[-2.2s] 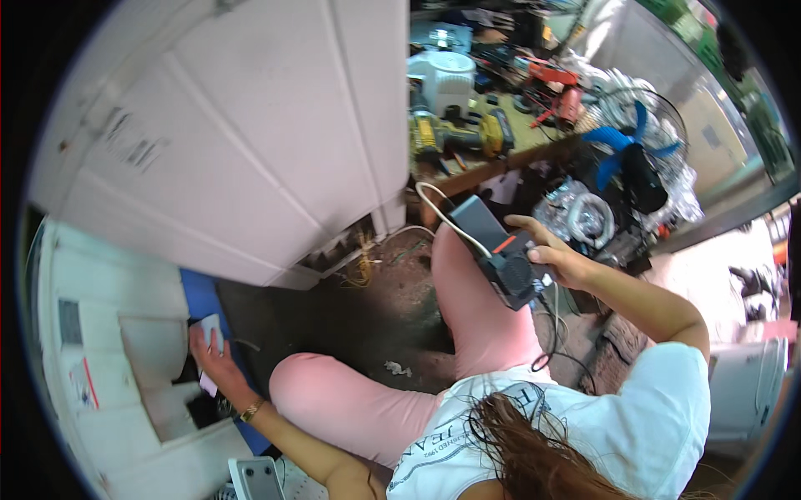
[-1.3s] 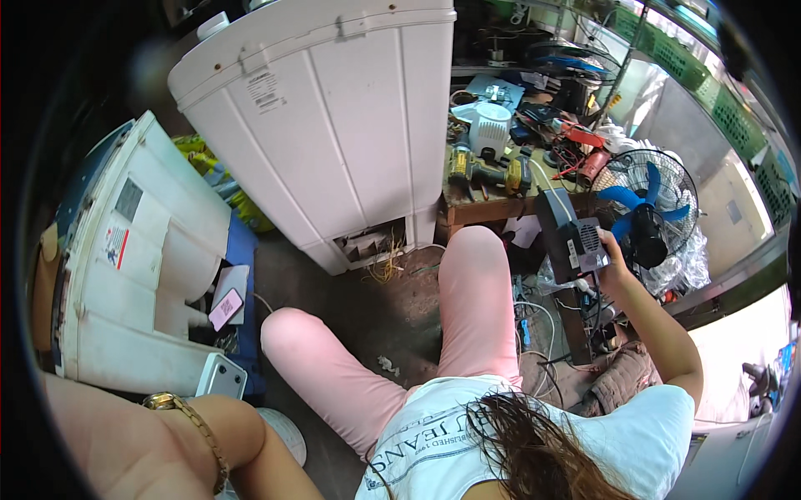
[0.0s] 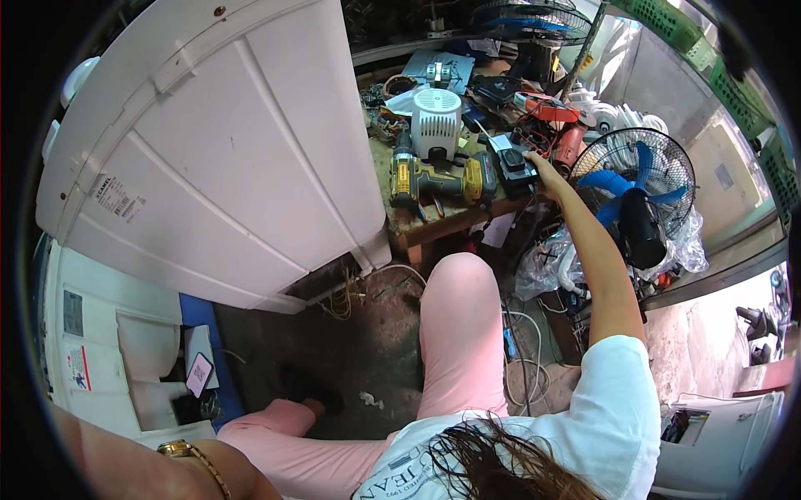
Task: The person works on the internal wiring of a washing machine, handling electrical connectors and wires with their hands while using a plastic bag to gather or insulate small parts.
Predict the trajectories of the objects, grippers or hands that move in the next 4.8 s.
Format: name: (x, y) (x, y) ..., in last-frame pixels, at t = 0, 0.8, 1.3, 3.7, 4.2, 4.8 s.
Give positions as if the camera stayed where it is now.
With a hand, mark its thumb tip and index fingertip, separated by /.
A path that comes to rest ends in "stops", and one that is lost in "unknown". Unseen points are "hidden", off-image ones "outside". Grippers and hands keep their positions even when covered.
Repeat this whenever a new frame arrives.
white Camel washing machine: (232, 169) (232, 169) (232, 169) (232, 169) (229, 187) (199, 199)
left hand: (144, 478)/(98, 458) (157, 474)/(100, 460) (327, 415)/(259, 364) unknown
right hand: (523, 155)/(516, 165) (514, 166)/(544, 135) (546, 180)/(563, 170) unknown

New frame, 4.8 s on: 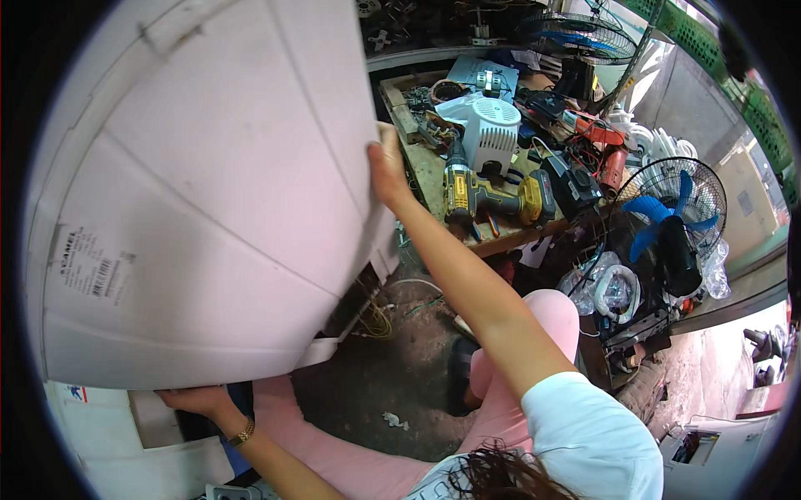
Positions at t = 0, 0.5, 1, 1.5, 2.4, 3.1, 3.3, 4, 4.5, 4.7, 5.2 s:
white Camel washing machine: (213, 200) (231, 185) (232, 213) stops
white vented plastic motor cover: (492, 134) (492, 134) (481, 122) (370, 362) (293, 481) (293, 480) hidden hidden hidden hidden hidden
blue-handled screwdriver: (538, 362) (538, 362) (538, 362) (538, 362) (538, 362) (538, 362) (538, 362) (538, 362) (564, 362) (606, 352) (584, 345)
left hand: (155, 383)/(152, 354) (173, 371)/(175, 343) (321, 401)/(287, 392) (408, 392)/(335, 337) (313, 485)/(289, 497) (322, 455)/(297, 453) (322, 455)/(298, 451) (318, 466)/(301, 463) (287, 486)/(276, 477) (304, 458)/(297, 448) (366, 385)/(363, 374)
right hand: (366, 142)/(368, 128) (368, 135)/(375, 131) (478, 113)/(498, 78) (401, 392)/(342, 317) (486, 213)/(473, 174) (495, 218)/(486, 182) (493, 212)/(488, 178) (544, 376)/(549, 370) (575, 379)/(578, 370) (622, 366)/(616, 355) (599, 363)/(594, 348)

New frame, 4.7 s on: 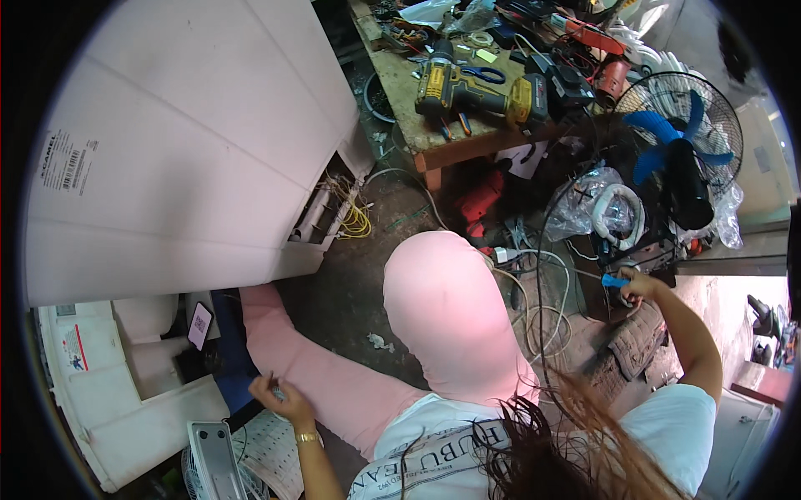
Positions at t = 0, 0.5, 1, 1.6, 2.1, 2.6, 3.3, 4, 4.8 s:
blue-handled screwdriver: (606, 280) (582, 265) (507, 224) (495, 214) (479, 202) stops
bundle of yellow wires with connectors: (353, 217) (353, 217) (353, 217) (345, 229) (339, 226) (343, 218) (355, 210) (334, 214) (349, 214)
left hand: (280, 385)/(271, 375) (340, 303)/(336, 292) (385, 301)/(375, 288) (331, 243)/(329, 238) (324, 222)/(325, 217) (321, 212)/(322, 204) (322, 193)/(329, 190) (310, 212)/(316, 211) (315, 220)/(315, 213)
right hand: (623, 299)/(617, 286) (596, 291)/(591, 273) (528, 245)/(532, 228) (385, 227)/(385, 220) (339, 224)/(340, 217) (341, 202)/(341, 198) (352, 244)/(341, 227) (334, 224)/(331, 218) (382, 202)/(381, 195)

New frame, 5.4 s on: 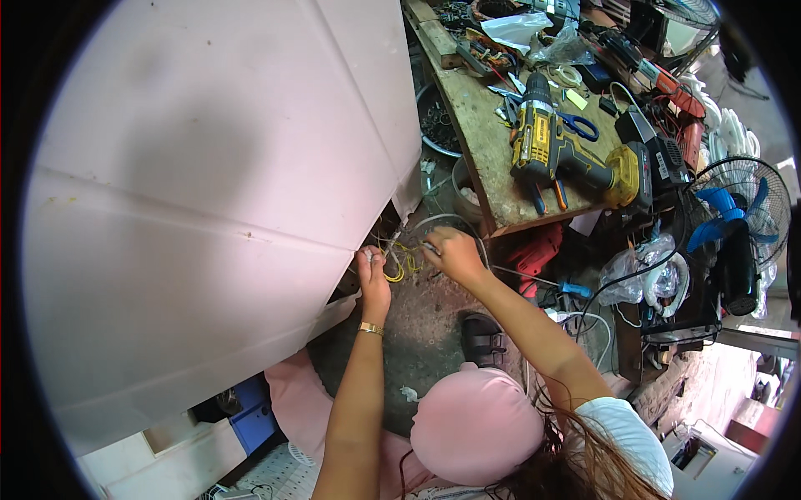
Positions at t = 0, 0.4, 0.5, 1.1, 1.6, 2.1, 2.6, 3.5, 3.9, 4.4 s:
bundle of yellow wires with connectors: (397, 260) (393, 261) (390, 260) (391, 256) (387, 257) (382, 286) (390, 260) stops
left hand: (376, 256)/(375, 248) (381, 249)/(374, 234) (374, 248)/(368, 236) (360, 253)/(361, 249) (395, 267)/(391, 257) (388, 282)/(388, 278) (348, 262)/(355, 261) (352, 261)/(354, 265) stops
right hand: (424, 252)/(427, 243) (387, 248)/(390, 242) (384, 249)/(380, 243) (440, 268)/(440, 259) (397, 255)/(394, 248) (354, 249)/(368, 221) (451, 242)/(448, 246) (406, 252)/(401, 255) (394, 255)/(398, 261) (399, 245)/(394, 249)

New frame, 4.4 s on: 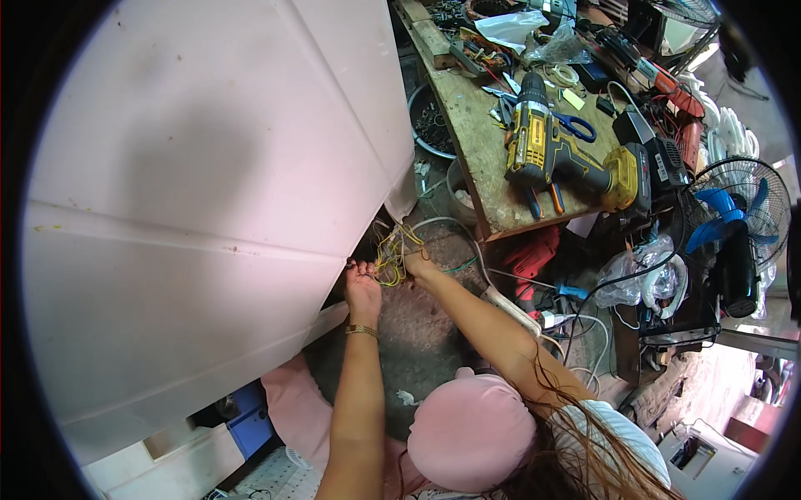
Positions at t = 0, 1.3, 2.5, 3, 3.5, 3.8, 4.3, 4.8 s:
bundle of yellow wires with connectors: (392, 257) (387, 263) (388, 260) (382, 269) (386, 263) (402, 257) (409, 263) (412, 253)
left hand: (357, 262)/(356, 262) (348, 254)/(350, 258) (360, 252)/(369, 245) (347, 257)/(356, 264) (341, 259)/(349, 266) (375, 239)/(371, 237) (398, 239)/(385, 228) (391, 219)/(388, 218)
right hand: (399, 246)/(394, 250) (431, 273)/(426, 281) (379, 262)/(381, 252) (372, 252)/(392, 230) (452, 233)/(460, 253) (448, 245)/(448, 256) (421, 290)/(420, 284) (440, 277)/(440, 278)

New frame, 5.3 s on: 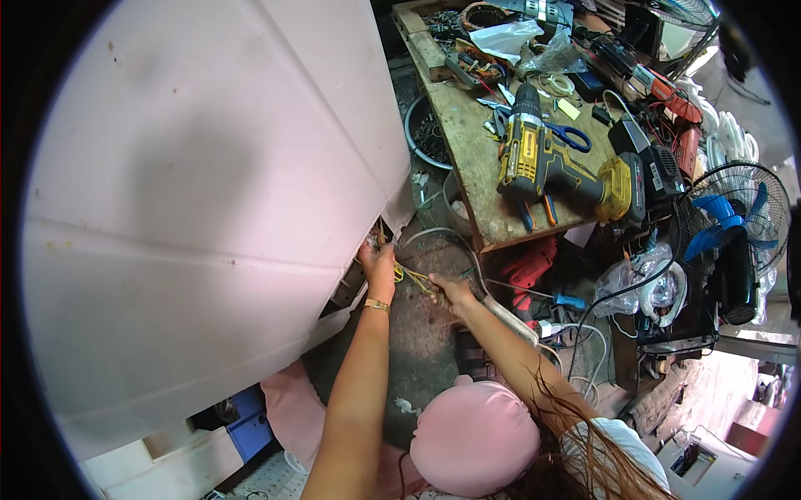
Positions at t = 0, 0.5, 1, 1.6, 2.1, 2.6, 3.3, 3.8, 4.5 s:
bundle of yellow wires with connectors: (405, 272) (384, 256) (377, 250) (383, 250) (379, 260) stops
left hand: (386, 249)/(373, 236) (397, 264)/(378, 241) (376, 254)/(362, 236) (390, 253)/(380, 237) (380, 268)/(355, 254) (378, 262)/(374, 247) (364, 254)/(374, 246) (364, 259)/(370, 251) (380, 256)/(377, 255)
right hand: (426, 276)/(427, 285) (390, 257)/(396, 250) (396, 267)/(391, 226) (385, 282)/(380, 249) (382, 269)/(378, 251) (380, 265)/(373, 247) (380, 271)/(373, 249) (381, 267)/(378, 251) (388, 273)/(386, 257)

